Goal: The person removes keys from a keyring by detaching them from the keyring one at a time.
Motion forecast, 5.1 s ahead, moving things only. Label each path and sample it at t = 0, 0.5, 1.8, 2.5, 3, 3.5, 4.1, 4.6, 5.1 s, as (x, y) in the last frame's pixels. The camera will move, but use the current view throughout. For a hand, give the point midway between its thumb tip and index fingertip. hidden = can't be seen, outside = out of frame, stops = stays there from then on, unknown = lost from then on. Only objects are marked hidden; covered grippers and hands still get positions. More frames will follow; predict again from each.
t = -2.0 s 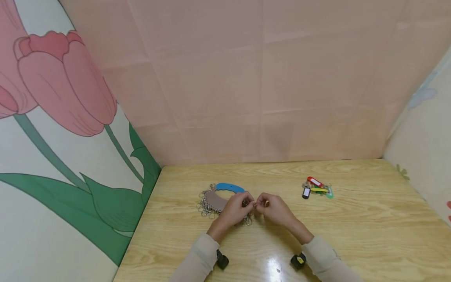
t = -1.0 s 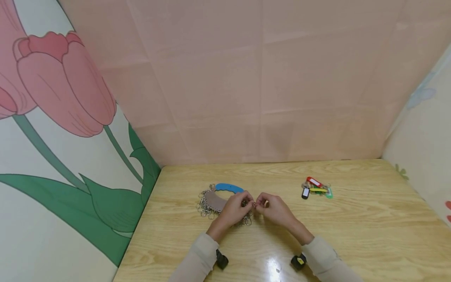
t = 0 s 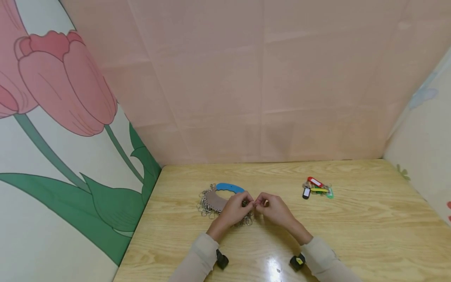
red key tag with key: (255, 205) (255, 205) (256, 205) (255, 205) (257, 204) (260, 201) (264, 196) (268, 193) (272, 191)
right hand: (265, 207) (265, 207) (266, 206) (266, 205) (268, 202) (271, 196) (275, 192) (278, 189) (283, 186)

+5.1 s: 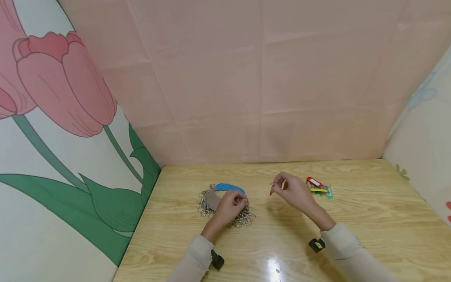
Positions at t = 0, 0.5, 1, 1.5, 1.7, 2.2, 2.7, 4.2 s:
red key tag with key: (271, 191) (279, 189) (285, 187) (292, 187) (295, 188) (301, 188) (306, 189) (313, 187)
right hand: (283, 186) (290, 185) (297, 183) (304, 183) (307, 183) (314, 183) (318, 183) (332, 188)

